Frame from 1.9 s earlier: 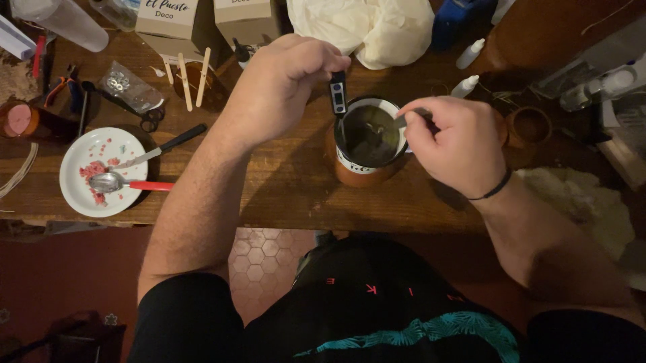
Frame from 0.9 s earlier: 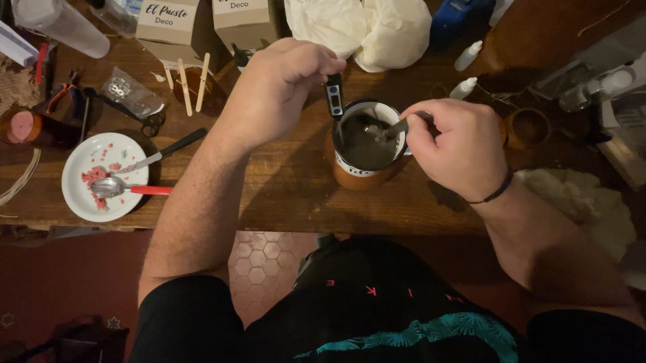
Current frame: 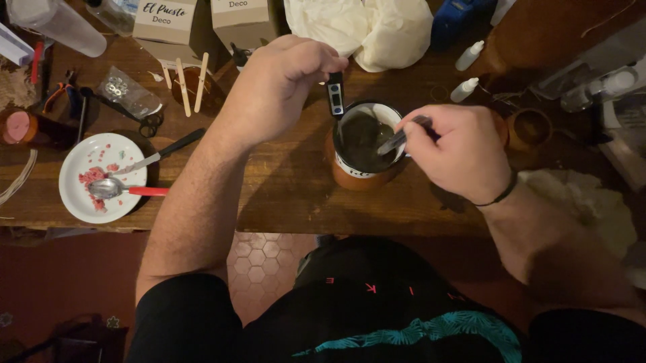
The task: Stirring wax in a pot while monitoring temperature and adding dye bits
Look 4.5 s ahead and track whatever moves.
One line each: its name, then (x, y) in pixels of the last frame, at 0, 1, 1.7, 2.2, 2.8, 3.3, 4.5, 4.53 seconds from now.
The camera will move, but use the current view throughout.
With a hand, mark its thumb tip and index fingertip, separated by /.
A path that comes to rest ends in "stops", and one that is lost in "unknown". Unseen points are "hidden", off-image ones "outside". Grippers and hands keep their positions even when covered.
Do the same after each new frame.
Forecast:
digital probe thermometer: (336, 100) (334, 100) (327, 100) (299, 69) (329, 70) (330, 72) (334, 84) (334, 84)
all-metal spoon: (399, 138) (403, 131) (407, 133) (424, 125) (451, 120) (437, 134) (406, 140) (403, 144)
left hand: (323, 64)/(336, 71) (321, 66)/(329, 76) (313, 74)/(325, 69) (269, 31)/(289, 17) (311, 36)/(329, 32) (315, 40)/(332, 37) (323, 55)/(341, 53) (323, 55)/(341, 53)
right hand: (415, 124)/(396, 128) (426, 117)/(409, 120) (429, 124)/(411, 121) (469, 112)/(458, 109) (510, 108)/(498, 107) (486, 134)/(475, 123) (426, 131)/(411, 132) (425, 134)/(409, 135)

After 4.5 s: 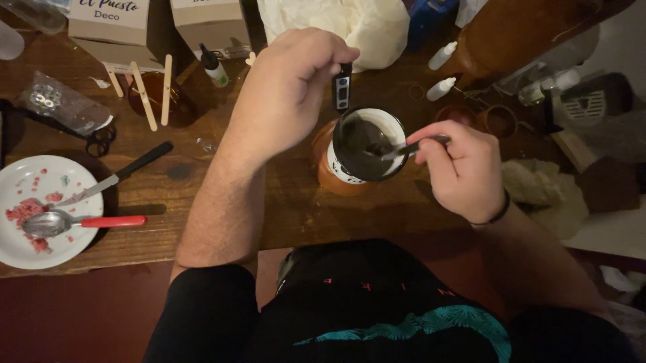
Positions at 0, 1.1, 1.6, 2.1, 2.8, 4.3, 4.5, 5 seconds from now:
all-metal spoon: (406, 150) (403, 150) (405, 142) (401, 128) (399, 131) (395, 126) (393, 135) (404, 130)
right hand: (428, 139)/(411, 140) (426, 139)/(407, 141) (426, 131)/(409, 134) (422, 122)/(408, 119) (424, 122)/(407, 122) (417, 118)/(405, 118) (416, 122)/(400, 125) (426, 120)/(415, 121)

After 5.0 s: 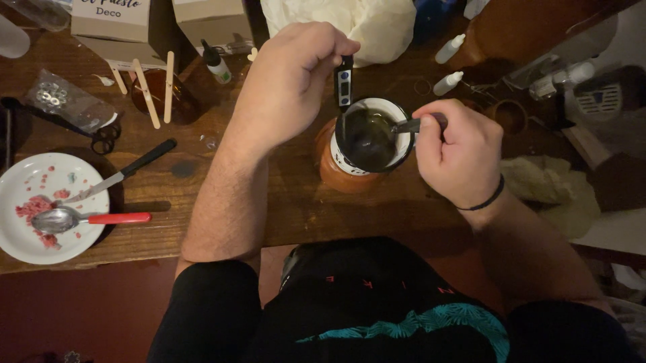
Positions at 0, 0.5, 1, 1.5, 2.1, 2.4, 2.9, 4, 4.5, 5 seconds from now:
all-metal spoon: (408, 126) (395, 143) (400, 136) (405, 126) (392, 146) (407, 123) (390, 146) (408, 121) (393, 142) (396, 138)
right hand: (430, 116)/(419, 117) (418, 129)/(401, 134) (423, 124)/(406, 129) (428, 116)/(414, 118) (410, 133)/(397, 135) (429, 111)/(418, 114) (411, 131)/(396, 133) (430, 110)/(417, 110) (413, 128)/(400, 132) (418, 126)/(405, 126)

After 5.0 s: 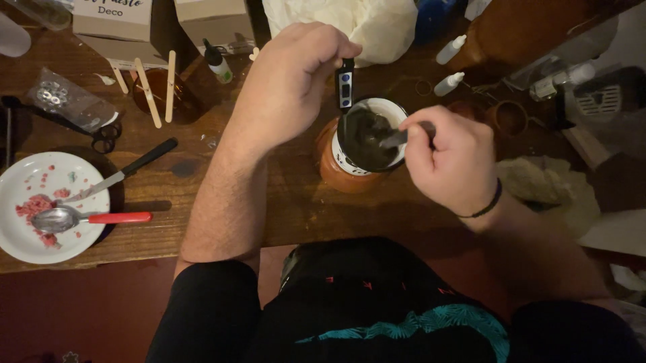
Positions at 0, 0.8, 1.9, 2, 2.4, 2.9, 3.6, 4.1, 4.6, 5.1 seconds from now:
all-metal spoon: (398, 138) (396, 139) (401, 136) (407, 126) (398, 145) (412, 119) (411, 120) (399, 134) (396, 128) (392, 131)
right hand: (419, 126)/(407, 126) (420, 128)/(404, 128) (423, 124)/(408, 128) (434, 112)/(418, 117) (420, 130)/(404, 134) (434, 107)/(423, 108) (434, 109)/(422, 108) (421, 124)/(406, 125) (417, 116)/(402, 118) (412, 121)/(396, 122)

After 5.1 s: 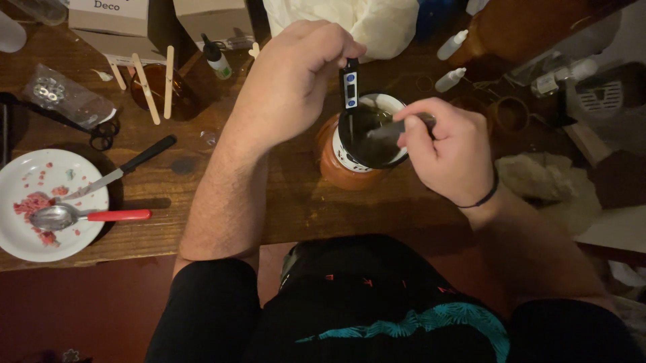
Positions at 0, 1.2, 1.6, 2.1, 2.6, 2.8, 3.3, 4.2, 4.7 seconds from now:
digital probe thermometer: (351, 91) (352, 90) (351, 90) (352, 90) (351, 90) (351, 90) (352, 91) (346, 84) (336, 79)
all-metal spoon: (394, 128) (408, 116) (410, 117) (403, 112) (394, 124) (412, 127) (416, 120) (413, 127) (426, 116)
left hand: (330, 55)/(356, 57) (327, 60)/(355, 54) (329, 59)/(354, 54) (328, 58)/(355, 55) (323, 59)/(353, 57) (325, 56)/(354, 57) (328, 54)/(355, 56) (324, 51)/(353, 41) (312, 43)/(340, 29)
right hand: (414, 118)/(398, 119) (433, 103)/(415, 107) (433, 101)/(417, 106) (425, 101)/(408, 106) (413, 111)/(398, 114) (436, 109)/(419, 116) (440, 104)/(421, 109) (434, 116)/(417, 117) (473, 106)/(462, 100)

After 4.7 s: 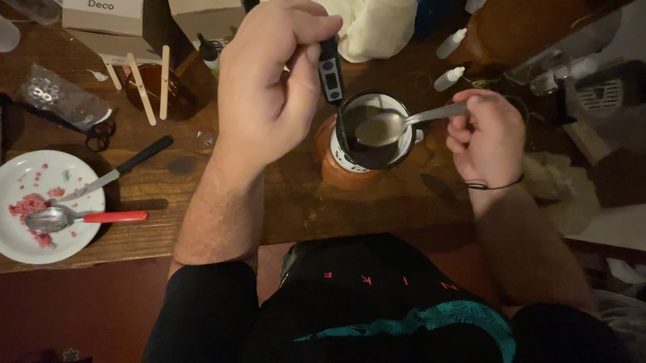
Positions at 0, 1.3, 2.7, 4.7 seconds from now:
digital probe thermometer: (331, 81) (344, 76) (344, 78) (140, 258)
all-metal spoon: (424, 116) (476, 115) (451, 120) hidden
left hand: (306, 45)/(335, 30) (327, 42)/(345, 35) (323, 45)/(341, 39) (142, 199)/(143, 187)
right hand: (471, 106)/(459, 99) (545, 114)/(533, 112) (516, 119)/(495, 112) (209, 213)/(202, 217)

